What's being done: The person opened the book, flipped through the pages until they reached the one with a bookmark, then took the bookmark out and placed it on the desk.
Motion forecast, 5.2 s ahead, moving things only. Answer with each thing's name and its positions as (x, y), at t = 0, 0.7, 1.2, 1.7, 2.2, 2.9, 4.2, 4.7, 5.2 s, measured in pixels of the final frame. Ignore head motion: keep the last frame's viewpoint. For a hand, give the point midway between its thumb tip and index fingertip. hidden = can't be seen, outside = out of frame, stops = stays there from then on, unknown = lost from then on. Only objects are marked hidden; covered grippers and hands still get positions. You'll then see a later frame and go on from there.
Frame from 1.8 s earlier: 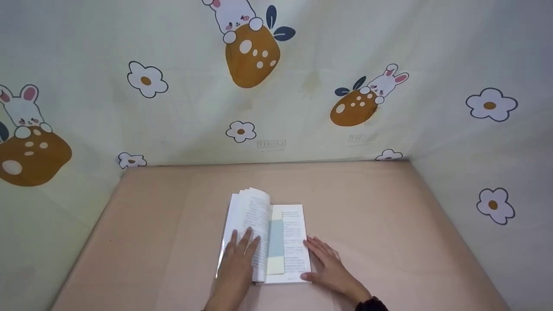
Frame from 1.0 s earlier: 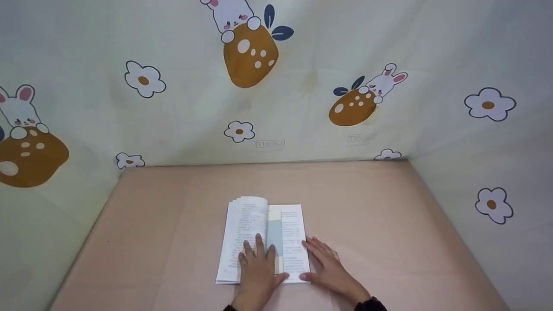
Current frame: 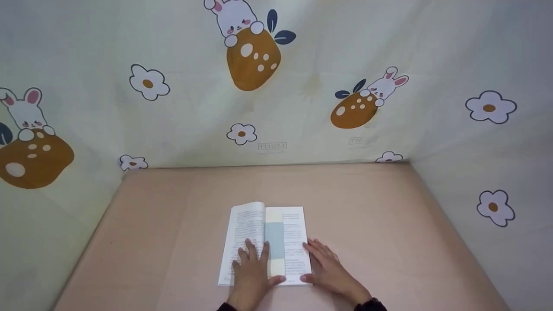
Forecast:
blue and cream bookmark: (275, 240) (275, 240) (275, 240) (275, 240) (283, 241) (315, 242) (340, 254) stops
right hand: (298, 262) (279, 255) (280, 251) (276, 254) (286, 254) (319, 254) (348, 268) stops

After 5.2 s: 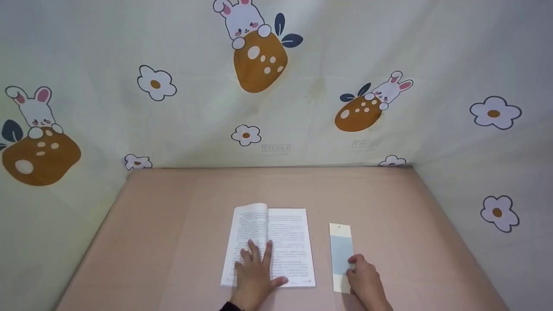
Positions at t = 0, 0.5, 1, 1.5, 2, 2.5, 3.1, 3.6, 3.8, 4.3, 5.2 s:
paperback book: (268, 246) (268, 246) (268, 246) (268, 246) (267, 246) (269, 244) (284, 245) stops
left hand: (276, 264) (276, 264) (275, 264) (275, 264) (273, 264) (245, 248) (282, 257) (296, 274) (297, 272) (294, 276) (293, 277)
right hand: (346, 270) (341, 268) (299, 270) (293, 276) (291, 275) (292, 276) (292, 275) (293, 271) (303, 269) (309, 272) (310, 272)

